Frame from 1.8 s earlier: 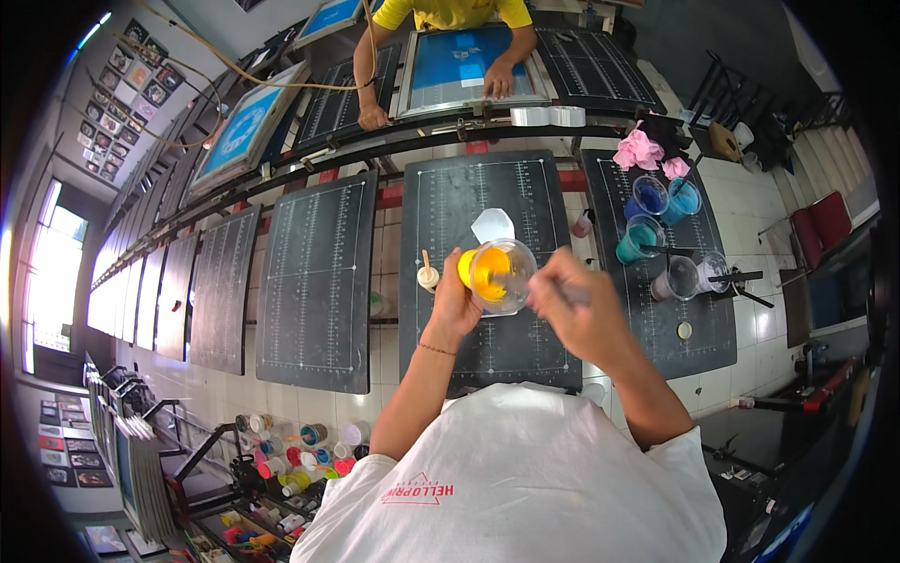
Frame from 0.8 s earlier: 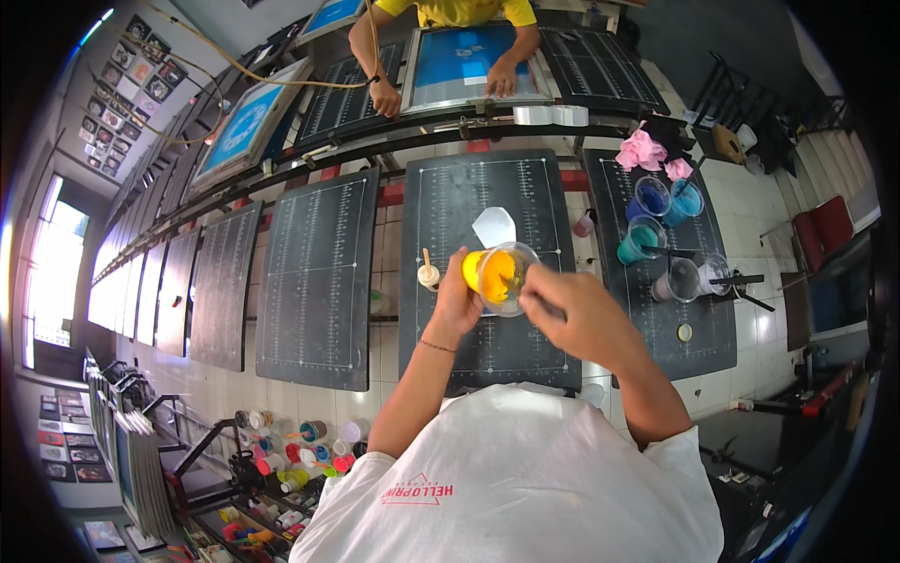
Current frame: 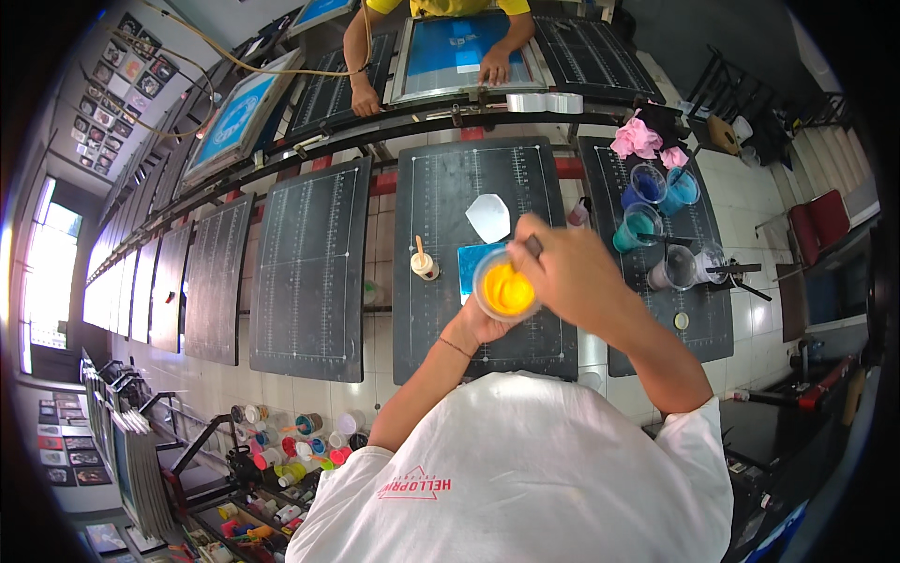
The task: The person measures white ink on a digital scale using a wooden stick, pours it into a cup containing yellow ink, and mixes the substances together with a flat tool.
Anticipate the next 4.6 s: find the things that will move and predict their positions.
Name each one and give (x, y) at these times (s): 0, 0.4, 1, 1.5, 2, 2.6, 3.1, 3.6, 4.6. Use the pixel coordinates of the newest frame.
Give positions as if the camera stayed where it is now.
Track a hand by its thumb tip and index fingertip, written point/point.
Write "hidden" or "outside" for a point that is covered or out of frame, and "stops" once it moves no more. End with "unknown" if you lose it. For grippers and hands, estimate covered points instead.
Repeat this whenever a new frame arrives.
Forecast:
clear plastic cup of yellow ink: (508, 287) (508, 291) (522, 280) (523, 285) (523, 281) (521, 290) (521, 292) (526, 292) (528, 290)
flat dark mixing spatula: (530, 249) (520, 277) (526, 262) (528, 270) (533, 273) (518, 292) hidden hidden (531, 287)
right hand: (511, 271)/(524, 262) (512, 266)/(524, 262) (533, 215)/(536, 246) (534, 228)/(546, 275) (542, 237)/(546, 283) (564, 237)/(558, 285) (531, 242)/(533, 288) (546, 226)/(552, 278) (547, 229)/(548, 280)

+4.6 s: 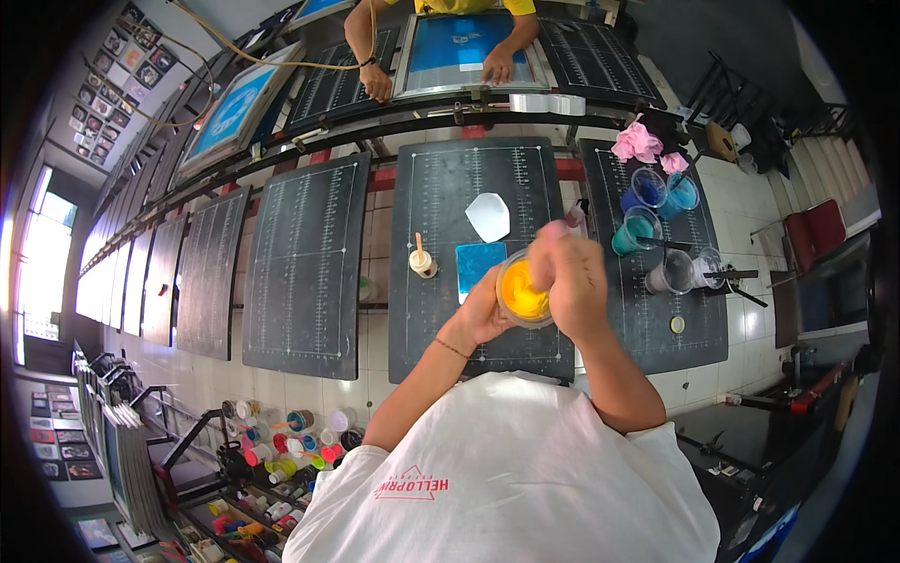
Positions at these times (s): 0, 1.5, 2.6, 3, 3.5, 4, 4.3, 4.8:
flat dark mixing spatula: (534, 287) (548, 278) (555, 289) (529, 298) (539, 299) (549, 300) hidden hidden
left hand: (510, 258)/(537, 264) (507, 263)/(538, 270) (500, 258)/(532, 273) (491, 252)/(530, 255) (521, 276)/(550, 285) (505, 261)/(535, 269) (510, 267)/(538, 279) (510, 270)/(535, 279)
right hand: (553, 229)/(552, 280) (568, 220)/(564, 269) (600, 287)/(585, 303) (621, 279)/(584, 318) (573, 297)/(567, 314) (591, 288)/(573, 314) (579, 245)/(565, 289) (516, 288)/(534, 319)

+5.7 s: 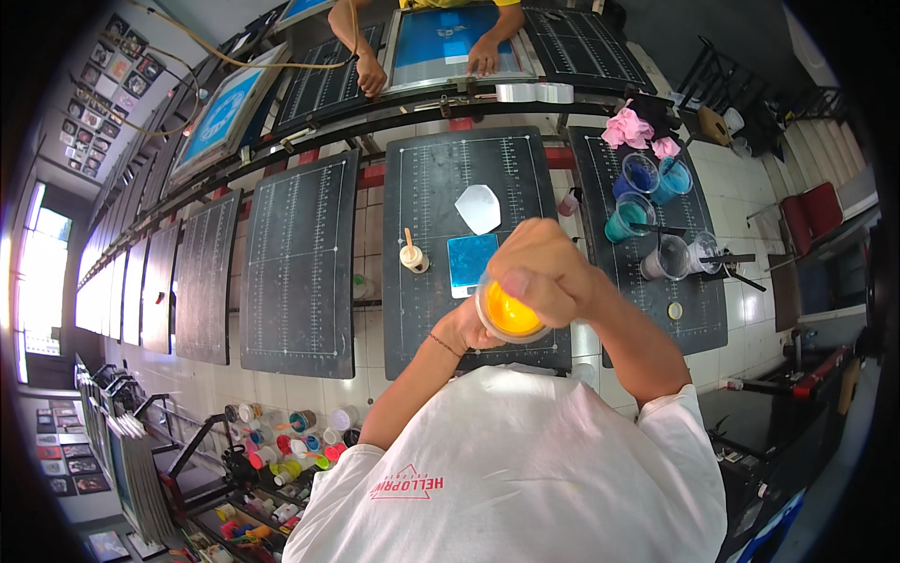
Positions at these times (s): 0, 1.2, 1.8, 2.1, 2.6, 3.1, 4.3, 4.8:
clear plastic cup of yellow ink: (512, 305) (508, 279) (521, 276) (510, 280) (509, 283) (498, 281) (491, 278) (486, 278)
flat dark mixing spatula: (509, 291) (517, 255) (533, 270) (527, 277) (516, 288) (482, 275) (448, 266) hidden
left hand: (515, 270)/(539, 284) (484, 248)/(524, 262) (482, 252)/(521, 258) (485, 254)/(527, 259) (479, 255)/(521, 257) (462, 255)/(505, 266) (462, 244)/(499, 263) (461, 245)/(499, 258)
right hand: (500, 283)/(529, 293) (527, 245)/(550, 277) (549, 203)/(555, 264) (517, 244)/(529, 289) (546, 244)/(545, 286) (538, 232)/(529, 279) (515, 248)/(501, 294) (475, 235)/(475, 280)

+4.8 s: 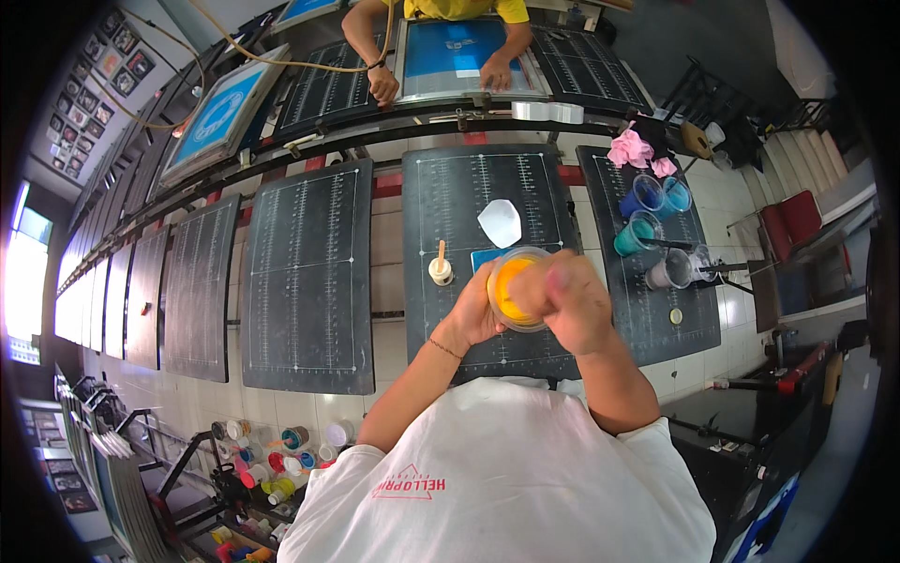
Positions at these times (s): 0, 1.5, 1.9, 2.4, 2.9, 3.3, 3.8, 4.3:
clear plastic cup of yellow ink: (520, 289) (507, 268) (503, 276) (507, 282) (501, 262) (503, 268) (500, 257) (506, 257)
flat dark mixing spatula: hidden (534, 266) (528, 283) (538, 275) (540, 270) (529, 292) (553, 265) (548, 297)
left hand: (496, 256)/(532, 269) (473, 250)/(507, 263) (474, 251)/(506, 263) (484, 254)/(515, 277) (464, 244)/(497, 259) (463, 246)/(510, 266) (455, 240)/(487, 256) (458, 245)/(497, 253)
right hand: (569, 249)/(553, 290) (525, 270)/(539, 266) (528, 274)/(544, 277) (534, 288)/(542, 276) (531, 290)/(544, 275) (547, 328)/(532, 312) (566, 279)/(569, 268) (553, 296)/(540, 281)

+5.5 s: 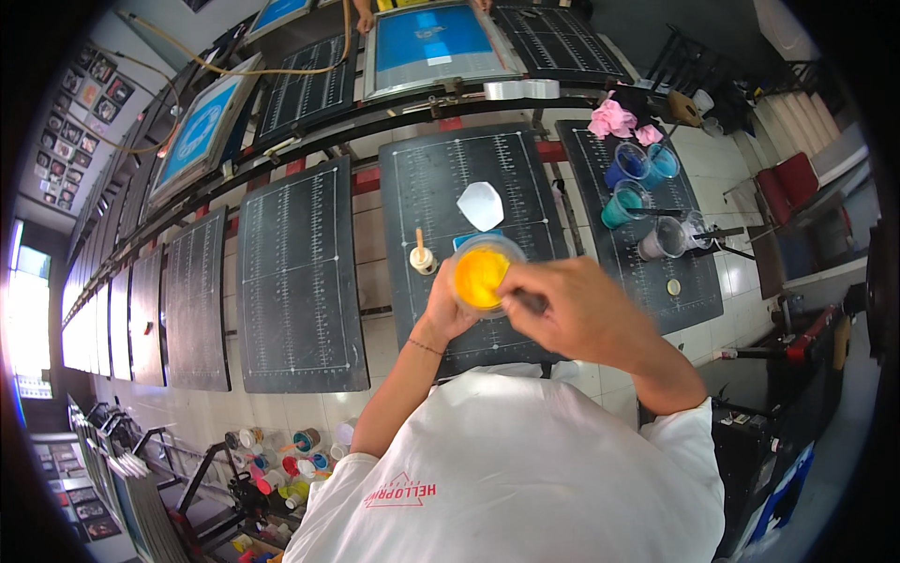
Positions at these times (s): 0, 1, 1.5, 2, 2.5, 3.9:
clear plastic cup of yellow ink: (487, 274) (638, 288) (649, 274) stops
flat dark mixing spatula: (525, 297) (678, 295) (677, 285) stops
round gold jar lid: (674, 287) (674, 287) (674, 287) (674, 287) (664, 288) (525, 309)
left hand: (459, 255)/(494, 249) (604, 272)/(615, 287) (615, 273)/(618, 277) (607, 274)/(609, 271) (491, 293)/(502, 296) (440, 267)/(423, 251)
right hand: (509, 305)/(510, 294) (676, 295)/(671, 279) (674, 289)/(669, 277) (669, 303)/(671, 289) (656, 298)/(674, 286) (416, 242)/(417, 240)

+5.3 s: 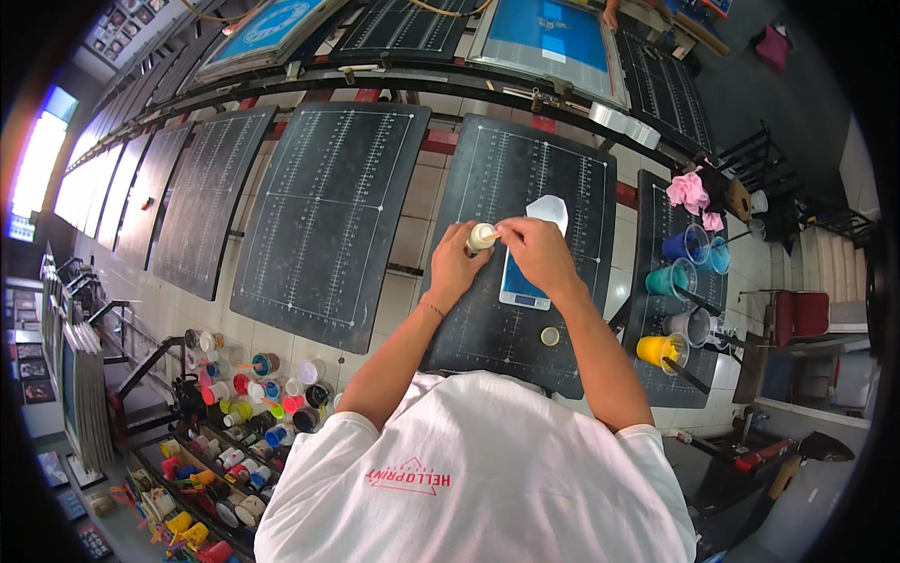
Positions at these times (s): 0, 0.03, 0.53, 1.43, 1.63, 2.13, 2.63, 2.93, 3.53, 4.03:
small jar of white ink: (481, 238) (481, 237) (482, 235) (474, 252) (474, 257) (469, 250) (470, 263) stops
wooden stick: (492, 234) (493, 232) (495, 235) (528, 89) (519, 93) (523, 87) hidden hidden hidden hidden
translucent plastic inner cap: (587, 308) (587, 308) (587, 308) (587, 308) (587, 308) (587, 308) (586, 308) (575, 288) (522, 274) (470, 261)
left hand: (490, 250)/(479, 225) (490, 250)/(479, 225) (492, 247)/(478, 222) (481, 275)/(470, 251) (480, 282)/(471, 257) (474, 270)/(463, 248) (475, 274)/(465, 252) (478, 276)/(468, 254) (477, 278)/(469, 255) (460, 279)/(459, 254)
right hand: (509, 219)/(507, 219) (509, 219)/(507, 218) (513, 221)/(514, 219) (545, 89)/(542, 95) (542, 89)/(545, 94) (599, 234)/(598, 238) (576, 316)/(592, 304) (561, 297)/(574, 284) (475, 271)/(469, 257) (476, 274)/(479, 266)

